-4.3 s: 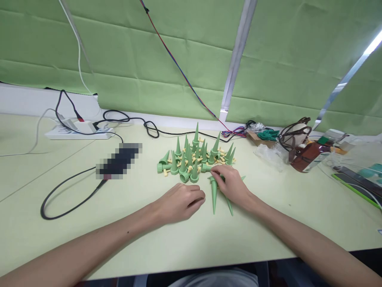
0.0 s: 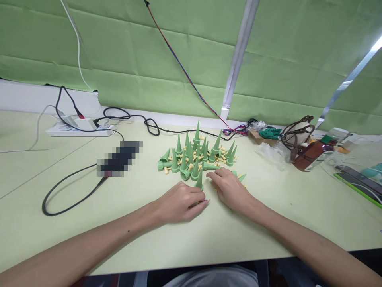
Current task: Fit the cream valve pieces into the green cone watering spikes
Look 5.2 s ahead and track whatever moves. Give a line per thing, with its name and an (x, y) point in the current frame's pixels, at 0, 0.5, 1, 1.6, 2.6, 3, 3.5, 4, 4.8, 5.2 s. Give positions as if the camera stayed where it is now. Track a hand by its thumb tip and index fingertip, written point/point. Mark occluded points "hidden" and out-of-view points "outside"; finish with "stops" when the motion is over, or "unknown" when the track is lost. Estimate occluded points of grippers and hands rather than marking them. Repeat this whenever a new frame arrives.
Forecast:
cream valve piece: hidden (212, 191) (212, 191) (212, 191) (206, 191) (205, 187) (204, 183) (207, 185) (213, 181) (215, 178)
left hand: (206, 201)/(196, 208) (207, 201)/(196, 209) (206, 201)/(196, 208) (206, 201)/(196, 209) (206, 193)/(198, 200) (203, 191)/(204, 191) (201, 188)/(203, 187) (202, 191)/(205, 191) (201, 187)/(204, 175) (201, 185)/(201, 168)
right hand: (217, 181)/(208, 182) (215, 180)/(207, 182) (212, 184)/(207, 183) (212, 182)/(207, 181) (209, 184)/(206, 187) (210, 182)/(208, 184) (211, 183)/(207, 181) (207, 188)/(207, 186) (213, 183)/(215, 189) (217, 180)/(215, 185)

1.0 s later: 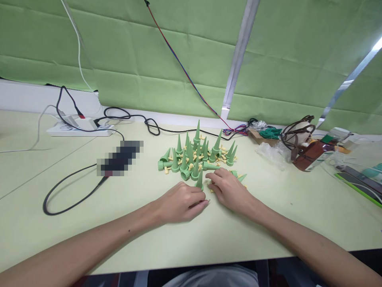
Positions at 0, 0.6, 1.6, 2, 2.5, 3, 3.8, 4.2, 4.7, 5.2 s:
cream valve piece: (212, 191) (212, 191) (206, 191) (205, 187) (205, 183) (208, 185) (214, 180) (216, 178) stops
left hand: (206, 201)/(196, 208) (207, 200)/(196, 208) (206, 193)/(198, 200) (204, 190)/(204, 190) (201, 188)/(204, 187) (203, 190)/(206, 191) (201, 187)/(205, 175) (202, 185)/(201, 168) (203, 188)/(199, 191) (203, 177)/(201, 186)
right hand: (212, 184)/(207, 183) (212, 181)/(207, 181) (209, 184)/(207, 187) (211, 182)/(208, 184) (211, 183)/(207, 181) (207, 188)/(207, 186) (214, 183)/(215, 189) (217, 180)/(216, 185) (218, 178)/(214, 180) (217, 178)/(214, 182)

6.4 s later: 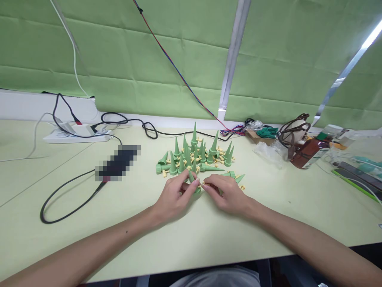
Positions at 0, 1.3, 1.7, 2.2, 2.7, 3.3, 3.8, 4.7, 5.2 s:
green cone watering spike: (194, 183) (196, 187) (197, 188) (198, 188) (200, 179) (200, 185) (203, 189) (200, 183) (200, 187)
cream valve piece: (202, 184) (203, 184) (204, 182) (206, 179) (207, 177) (208, 177) (208, 178) stops
left hand: (198, 182)/(196, 185) (198, 188)/(202, 190) (198, 190)/(205, 190) (200, 192)/(206, 189) (196, 185)/(201, 177) (196, 178)/(190, 197) (200, 181)/(192, 195) (201, 188)/(199, 189) (196, 187)/(202, 185)
right hand: (205, 187)/(204, 191) (205, 186)/(205, 192) (205, 185)/(207, 193) (205, 184)/(209, 194) (208, 178)/(210, 186) (211, 178)/(207, 183) (212, 178)/(209, 184) (212, 179)/(208, 186) (210, 182)/(209, 190)

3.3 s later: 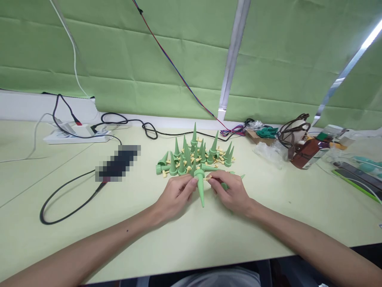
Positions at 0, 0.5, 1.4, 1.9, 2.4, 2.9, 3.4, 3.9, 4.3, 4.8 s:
left hand: (196, 178)/(190, 198) (200, 181)/(192, 195) (201, 189)/(199, 190) (196, 188)/(202, 185) (197, 186)/(191, 194) (198, 183)/(195, 194) (193, 173)/(197, 196) (197, 178)/(189, 196) (198, 178)/(191, 195) (199, 180)/(193, 193)

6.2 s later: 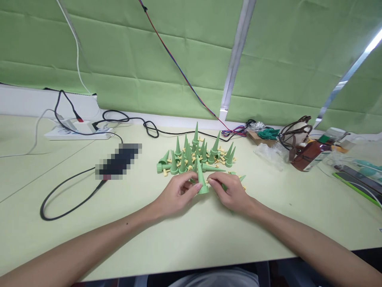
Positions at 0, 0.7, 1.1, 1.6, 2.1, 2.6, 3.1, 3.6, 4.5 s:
green cone watering spike: (202, 180) (202, 181) (202, 184) (202, 181) (203, 183) (203, 186) stops
left hand: (203, 184)/(199, 189) (203, 189)/(198, 191) (199, 188)/(208, 183) (200, 187)/(201, 177) (199, 177)/(191, 197) (200, 179)/(189, 194) (203, 182)/(195, 189) (204, 185)/(197, 186) (204, 186)/(198, 185)

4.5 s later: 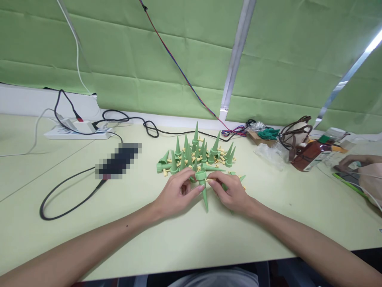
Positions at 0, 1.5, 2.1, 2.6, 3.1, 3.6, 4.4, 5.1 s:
right hand: (211, 180)/(208, 184) (211, 181)/(208, 185) (212, 181)/(208, 186) (211, 181)/(209, 188) (211, 181)/(210, 190) (210, 181)/(211, 191) (210, 181)/(212, 192) (210, 181)/(214, 192)

